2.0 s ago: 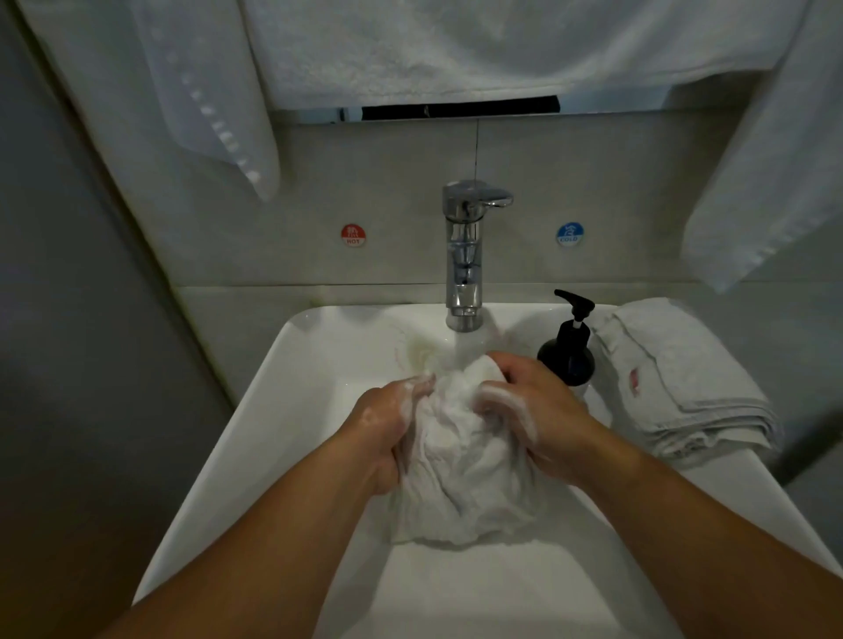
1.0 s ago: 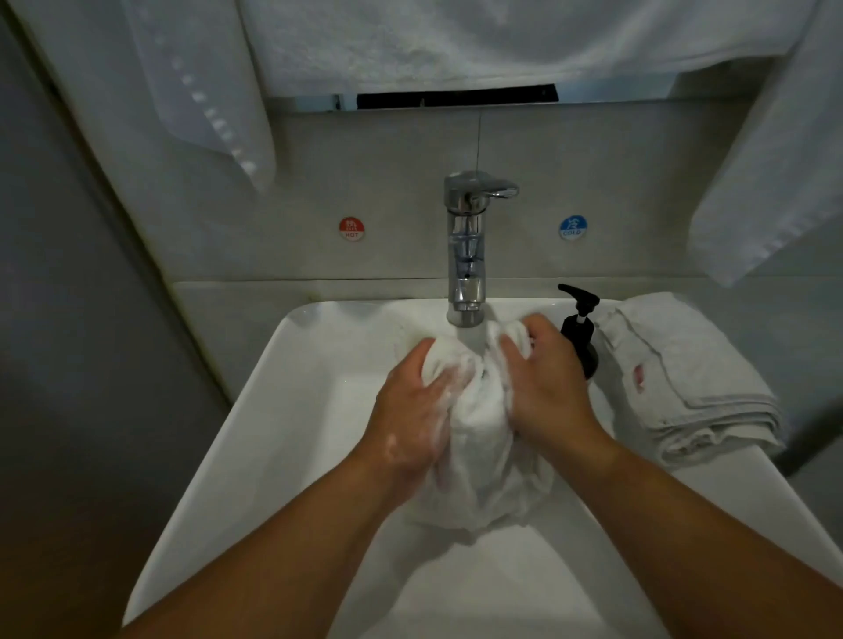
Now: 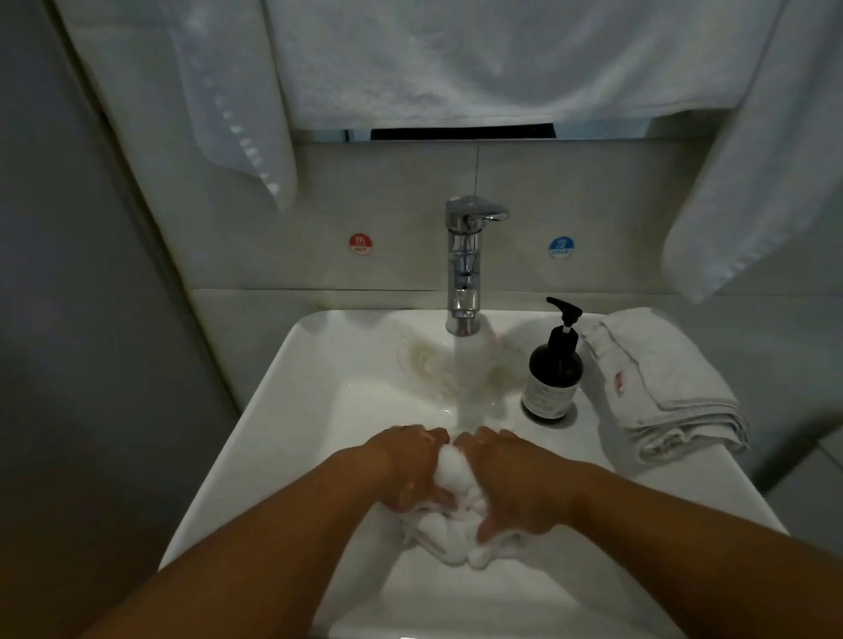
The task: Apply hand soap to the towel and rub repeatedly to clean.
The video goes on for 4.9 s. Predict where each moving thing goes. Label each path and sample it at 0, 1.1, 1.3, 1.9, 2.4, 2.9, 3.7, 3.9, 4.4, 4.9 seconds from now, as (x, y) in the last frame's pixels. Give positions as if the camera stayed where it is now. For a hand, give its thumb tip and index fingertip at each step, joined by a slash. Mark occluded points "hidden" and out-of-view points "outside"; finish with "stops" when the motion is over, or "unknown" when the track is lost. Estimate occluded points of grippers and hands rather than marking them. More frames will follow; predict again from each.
wet white towel: (457, 511) (456, 494) (453, 481) (459, 511) (460, 490) (457, 488) (462, 489) (463, 490) (468, 485) (455, 493)
left hand: (463, 507)/(451, 451) (444, 498)/(443, 461) (448, 464)/(458, 427) (463, 478)/(428, 484) (463, 484)/(444, 445) (463, 513)/(459, 422) (469, 508)/(456, 438) (470, 500)/(448, 450) (465, 469)/(451, 429) (460, 455)/(427, 475)
right hand: (473, 561)/(452, 447) (462, 501)/(466, 454) (472, 482)/(452, 409) (458, 506)/(463, 472) (465, 519)/(459, 429) (475, 546)/(463, 429) (472, 552)/(463, 431) (463, 532)/(458, 435) (473, 535)/(461, 428) (465, 495)/(464, 469)

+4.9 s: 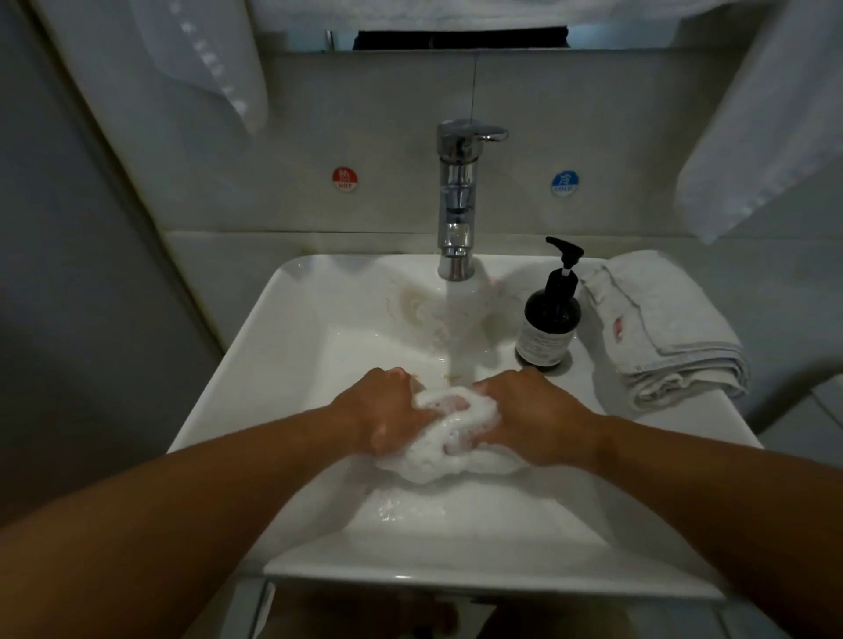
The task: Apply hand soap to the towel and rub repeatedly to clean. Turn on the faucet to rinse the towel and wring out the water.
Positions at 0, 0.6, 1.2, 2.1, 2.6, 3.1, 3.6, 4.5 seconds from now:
wet white towel: (445, 439) (448, 432) (456, 437) (450, 428) (454, 431) (459, 431) (450, 420) (468, 425)
left hand: (451, 402)/(417, 422) (453, 414)/(429, 397) (455, 438)/(443, 407) (440, 416)/(426, 397) (457, 431)/(432, 387) (457, 411)/(449, 377) (434, 408)/(413, 403) (443, 428)/(444, 383)
right hand: (455, 441)/(455, 415) (457, 444)/(451, 381) (458, 468)/(450, 376) (453, 437)/(457, 396) (447, 479)/(442, 375) (463, 467)/(457, 378) (451, 430)/(470, 395) (474, 134)/(479, 103)

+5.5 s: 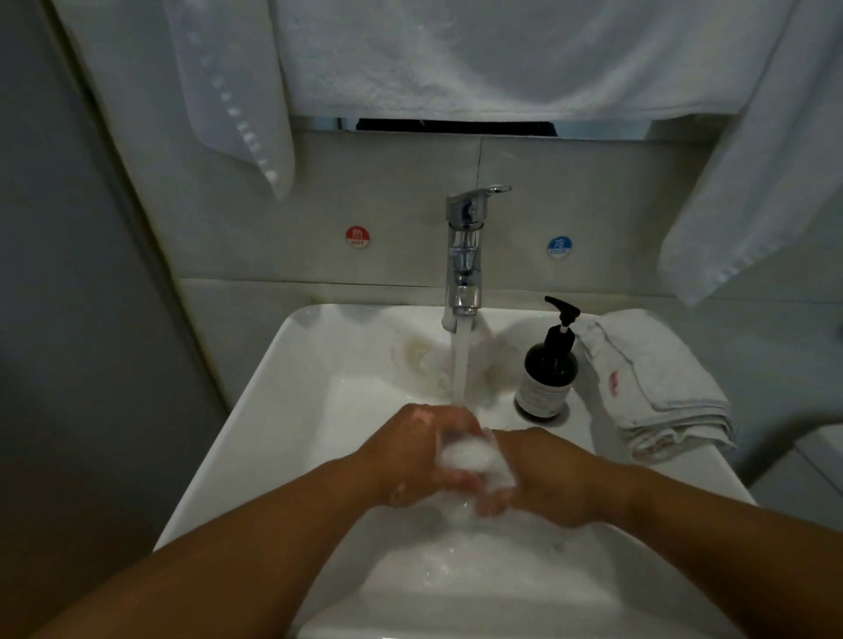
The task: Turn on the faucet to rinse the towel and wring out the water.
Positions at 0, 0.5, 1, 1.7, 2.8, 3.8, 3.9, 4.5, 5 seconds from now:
wet white towel: (470, 465) (433, 452) (480, 457) (439, 473) (431, 499) (453, 470) (452, 478) (450, 488) (446, 476)
left hand: (489, 484)/(488, 436) (440, 439)/(430, 403) (488, 431)/(476, 403) (441, 473)/(429, 426) (446, 476)/(425, 463) (449, 433)/(438, 411) (439, 413)/(434, 415) (434, 465)/(438, 436) (423, 412)/(409, 440)
right hand: (472, 508)/(449, 452) (409, 439)/(421, 420) (478, 461)/(473, 422) (446, 474)/(454, 432) (453, 463)/(454, 437) (467, 416)/(468, 396) (474, 440)/(472, 413) (484, 441)/(488, 441) (475, 404)/(473, 398)

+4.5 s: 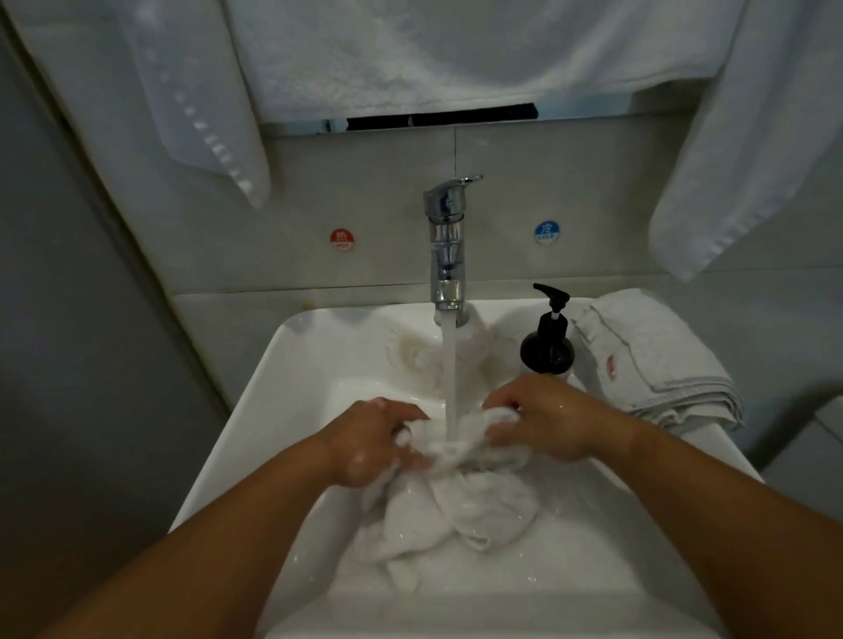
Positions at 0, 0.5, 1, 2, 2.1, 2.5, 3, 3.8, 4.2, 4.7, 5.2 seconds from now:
wet white towel: (450, 485) (445, 473) (445, 466) (452, 476) (446, 485) (452, 513) (470, 465) (460, 511) (471, 526) (456, 426) (443, 447)
left hand: (433, 463)/(436, 433) (419, 410)/(406, 439) (415, 490)/(411, 428) (465, 460)/(442, 452) (465, 460)/(428, 468) (437, 567)/(450, 444) (423, 460)/(432, 435) (458, 538)/(436, 446) (464, 520)/(441, 481) (435, 384)/(427, 373) (426, 385)/(435, 382)
right hand: (482, 435)/(485, 434) (470, 398)/(468, 393) (463, 506)/(452, 424) (449, 500)/(453, 441) (435, 506)/(453, 459) (476, 557)/(438, 449) (497, 359)/(495, 399) (484, 509)/(466, 437) (484, 487)/(488, 478) (475, 357)/(488, 361) (469, 407)/(467, 395)

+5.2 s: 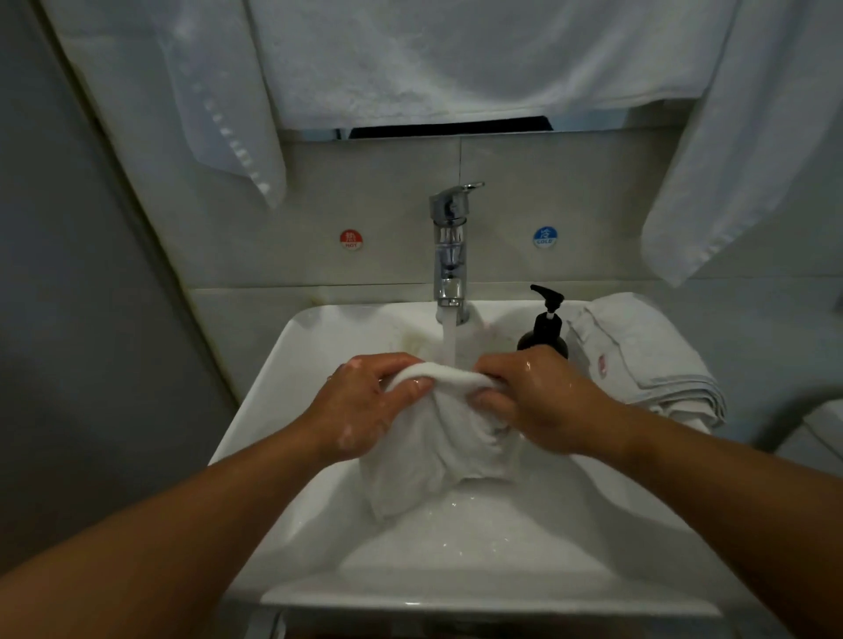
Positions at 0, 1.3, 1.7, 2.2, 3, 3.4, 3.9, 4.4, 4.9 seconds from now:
wet white towel: (441, 435) (451, 469) (445, 478) (447, 463) (452, 477) (445, 488) (450, 472) (459, 436) (447, 409)
left hand: (427, 377)/(435, 374) (458, 496)/(426, 442) (441, 456)/(427, 436) (460, 470)/(436, 447) (469, 496)/(446, 433) (462, 469)/(433, 472) (458, 482)/(447, 452) (468, 460)/(445, 410) (412, 413)/(417, 371)
right hand: (466, 399)/(465, 388) (455, 519)/(453, 440) (449, 477)/(465, 435) (448, 507)/(448, 431) (446, 529)/(439, 427) (442, 503)/(460, 471) (450, 508)/(442, 423) (468, 454)/(494, 427) (480, 460)/(469, 363)

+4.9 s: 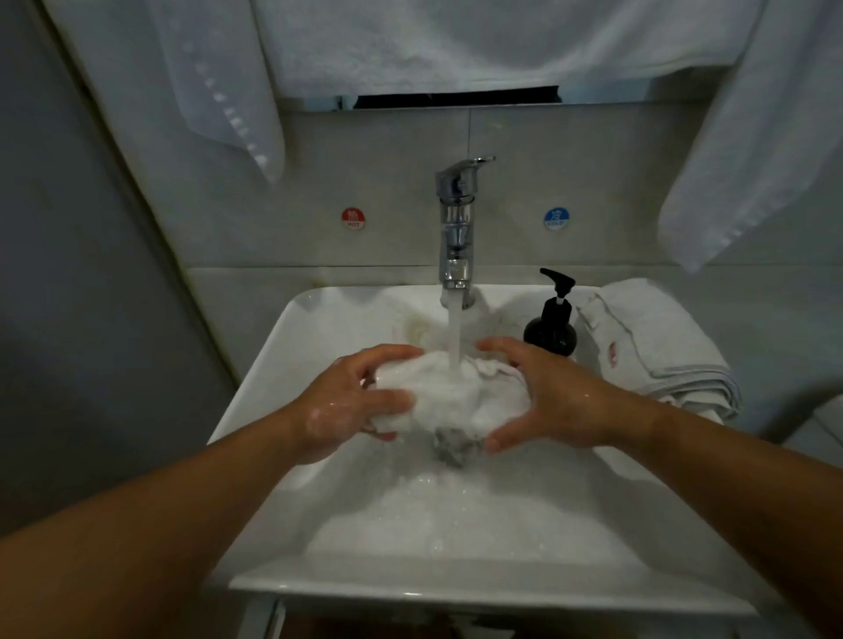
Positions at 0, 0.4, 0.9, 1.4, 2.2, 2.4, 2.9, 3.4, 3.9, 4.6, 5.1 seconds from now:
wet white towel: (450, 395) (416, 409) (455, 465) (452, 464) (453, 467) (447, 458) (448, 420) (460, 395) (443, 467) (469, 391) (460, 471)
left hand: (415, 399)/(421, 356) (390, 388)/(384, 379) (427, 435)/(422, 436) (467, 495)/(446, 413) (464, 487)/(445, 423) (446, 445)/(435, 429) (449, 383)/(438, 389) (442, 385)/(432, 336) (380, 448)/(423, 430) (431, 378)/(426, 366) (432, 466)/(429, 412)
right hand: (484, 448)/(474, 349) (432, 367)/(441, 389) (479, 429)/(497, 456) (447, 520)/(445, 412) (448, 530)/(436, 420) (450, 477)/(452, 421) (471, 424)/(451, 384) (496, 299)/(477, 308) (487, 460)/(468, 429) (490, 394)/(486, 359) (478, 464)/(471, 431)

